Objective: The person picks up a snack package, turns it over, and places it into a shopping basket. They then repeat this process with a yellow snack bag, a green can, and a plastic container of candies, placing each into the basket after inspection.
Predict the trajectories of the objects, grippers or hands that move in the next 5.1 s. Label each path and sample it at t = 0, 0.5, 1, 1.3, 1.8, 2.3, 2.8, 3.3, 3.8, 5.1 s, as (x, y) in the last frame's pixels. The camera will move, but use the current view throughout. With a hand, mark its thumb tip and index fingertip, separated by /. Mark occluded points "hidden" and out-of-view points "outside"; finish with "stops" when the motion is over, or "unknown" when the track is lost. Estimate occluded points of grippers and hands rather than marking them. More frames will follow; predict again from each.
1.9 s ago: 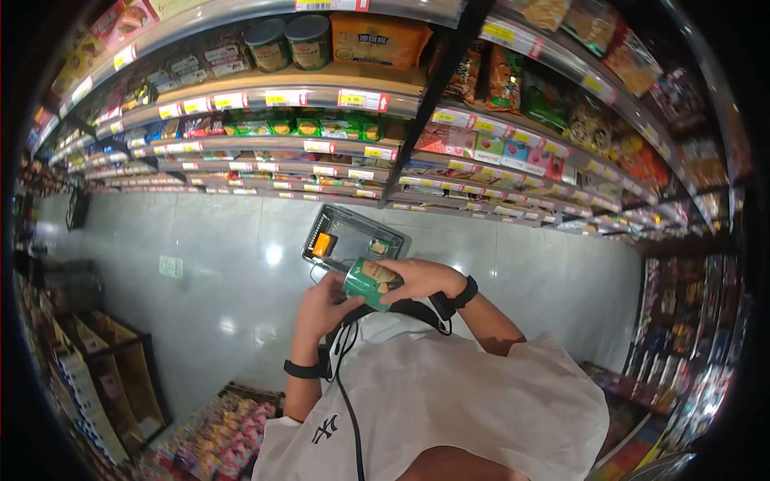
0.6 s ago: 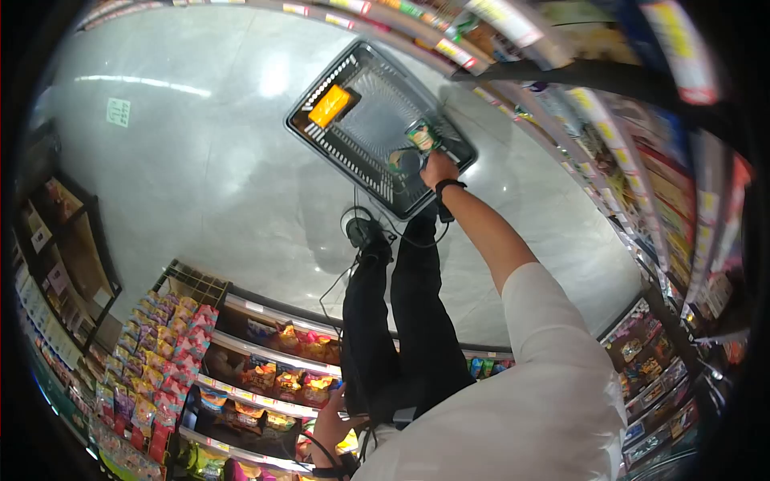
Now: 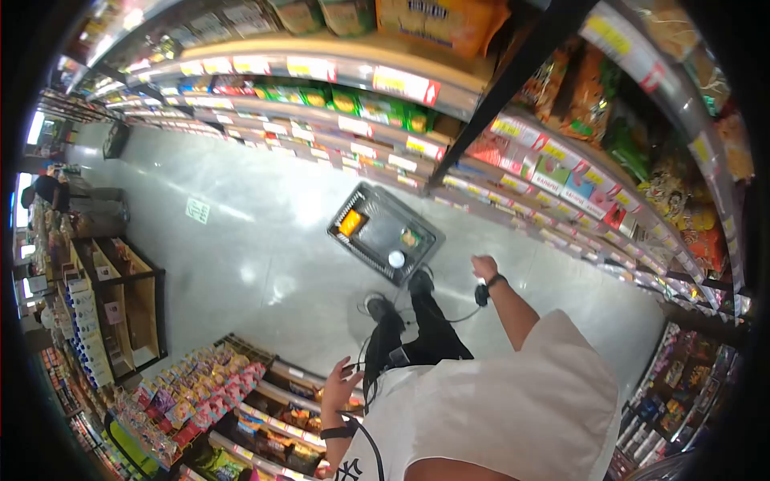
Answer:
clear candy box with blue label: (186, 33) (186, 33) (186, 33) (186, 33) (186, 33) (186, 33) (186, 33) (186, 33) (174, 36) (109, 171)
left hand: (361, 374)/(348, 358) (312, 370)/(307, 358) (214, 392)/(210, 380) (195, 387)/(194, 377) (145, 307)/(143, 296) (123, 229)/(124, 221) (93, 189)/(92, 181) (104, 155)/(105, 148) (134, 131)/(140, 126) (113, 149)/(130, 153)
right hand: (470, 255)/(471, 267) (414, 255)/(416, 261) (245, 287)/(245, 282) (221, 268)/(221, 263) (195, 177)/(194, 174) (155, 126)/(156, 125) (112, 127)/(112, 125) (139, 73)/(139, 63) (158, 50)/(163, 17) (83, 178)/(79, 176)

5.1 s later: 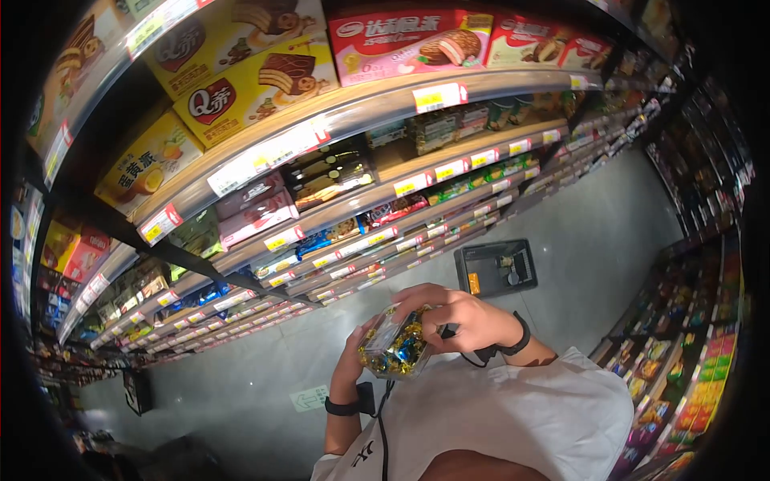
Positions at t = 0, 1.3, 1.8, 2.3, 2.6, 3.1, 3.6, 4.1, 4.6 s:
clear candy box with blue label: (395, 343) (608, 357) (601, 335) (578, 302) (581, 299) (615, 307) (634, 319) (626, 290) (618, 242)
left hand: (357, 324)/(382, 314) (600, 365)/(607, 341) (589, 345)/(595, 321) (568, 306)/(563, 300) (573, 302)/(570, 293) (609, 312)/(605, 304) (630, 326)/(626, 317) (623, 294)/(619, 281) (610, 245)/(602, 232)
right hand: (431, 348)/(444, 340) (622, 375)/(641, 338) (621, 347)/(631, 312) (602, 316)/(602, 283) (597, 309)/(605, 279) (629, 316)/(634, 290) (647, 330)/(646, 307) (638, 300)/(636, 277) (634, 249)/(629, 227)

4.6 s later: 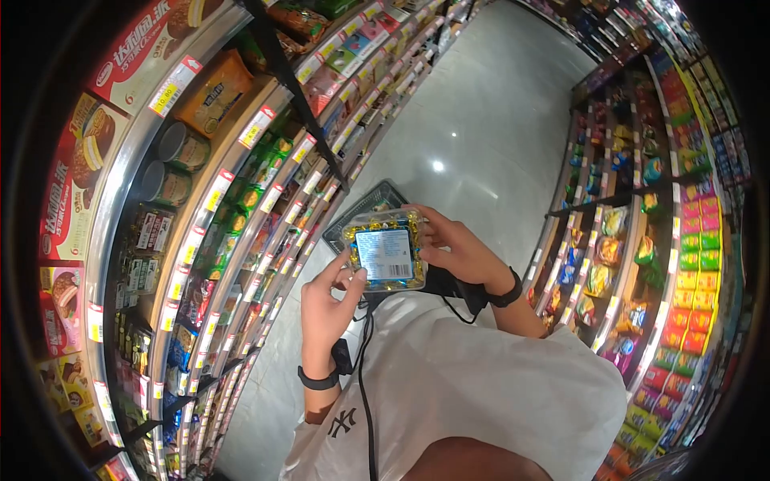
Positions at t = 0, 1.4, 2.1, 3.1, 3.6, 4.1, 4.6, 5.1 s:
clear candy box with blue label: (385, 251) (422, 148) (397, 217) (386, 215) stops
left hand: (362, 274)/(346, 252) (387, 211)/(384, 208) (391, 262)/(395, 264) (371, 246)/(383, 253) (377, 206)/(376, 207) (385, 308)/(374, 303) (345, 426)/(333, 417) (308, 453)/(297, 443)
right hand: (420, 252)/(405, 205) (436, 133)/(434, 132) (397, 208)/(405, 224) (395, 220)/(397, 226) (429, 166)/(425, 173) (369, 184)/(369, 189) (323, 274)/(323, 278) (200, 306)/(190, 291)

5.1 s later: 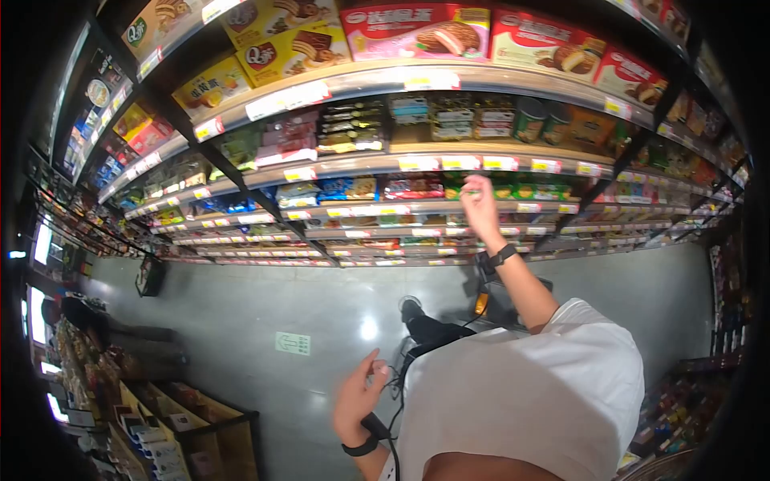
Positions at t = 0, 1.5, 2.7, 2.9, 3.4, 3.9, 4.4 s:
clear candy box with green label: (452, 123) (351, 289) (519, 454) (561, 438) (607, 412) (638, 405) (650, 354)
left hand: (386, 369)/(377, 352) (296, 284)/(316, 264) (486, 470)/(546, 430) (532, 454)/(588, 408) (589, 430)/(629, 381) (628, 424)/(655, 376) (646, 374)/(659, 322)
right hand: (460, 193)/(469, 178) (329, 308)/(389, 282) outside/(539, 461) (571, 463)/(576, 445) (617, 432)/(627, 413) (644, 420)/(655, 398) (661, 366)/(668, 340)

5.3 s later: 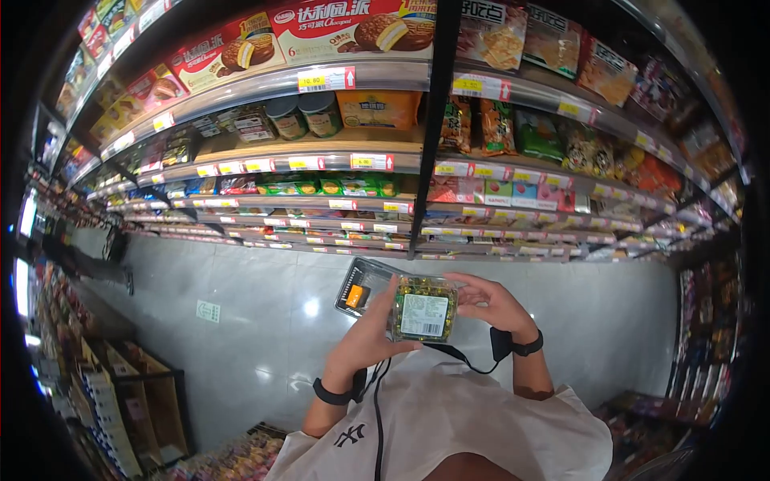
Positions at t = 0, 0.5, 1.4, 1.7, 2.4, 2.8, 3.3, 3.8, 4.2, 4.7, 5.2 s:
clear candy box with green label: (423, 310) (407, 332) (272, 428) (265, 439) (253, 434) (252, 417) (243, 425) (193, 389) (158, 347) (140, 346) (142, 344)
left hand: (418, 346)/(394, 275) (415, 369)/(367, 306) (295, 451)/(240, 412) (293, 458)/(240, 425) (280, 452)/(230, 425) (277, 439)/(229, 404) (267, 443)/(225, 414) (213, 406)/(183, 386) (170, 364)/(151, 346) (148, 366)/(133, 339) (147, 359)/(135, 333)
right hand: (458, 312)/(448, 274) (440, 323)/(419, 289) (289, 424)/(263, 397) (276, 432)/(248, 409) (262, 425)/(236, 405) (261, 406)/(236, 385) (244, 413)/(224, 394) (190, 372)/(179, 361) (158, 331)/(150, 320) (143, 337)/(136, 321) (146, 337)/(142, 320)

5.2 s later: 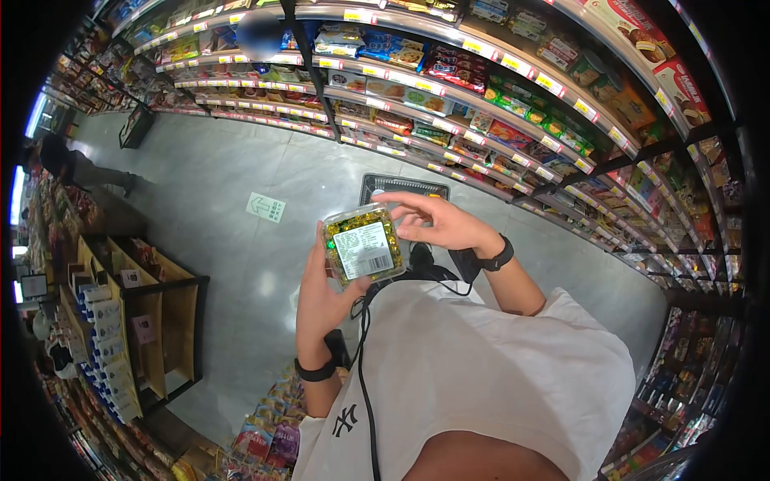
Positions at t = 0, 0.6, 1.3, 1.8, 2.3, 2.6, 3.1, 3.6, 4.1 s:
clear candy box with green label: (362, 247) (436, 184) (461, 163) (463, 166) (462, 167) (464, 167) (463, 170) (461, 176) (460, 178)
left hand: (367, 276)/(322, 224) (418, 196)/(395, 164) (447, 169)/(424, 141) (450, 171)/(430, 148) (441, 167)/(426, 143) (447, 169)/(427, 140) (446, 172)/(425, 144) (446, 181)/(424, 150) (440, 177)/(425, 153)
right hand: (399, 233)/(378, 200) (471, 174)/(450, 146) (492, 156)/(476, 129) (495, 161)/(479, 133) (495, 164)/(478, 135) (495, 165)/(478, 135) (494, 167)/(477, 139) (494, 172)/(475, 145) (490, 176)/(472, 147)

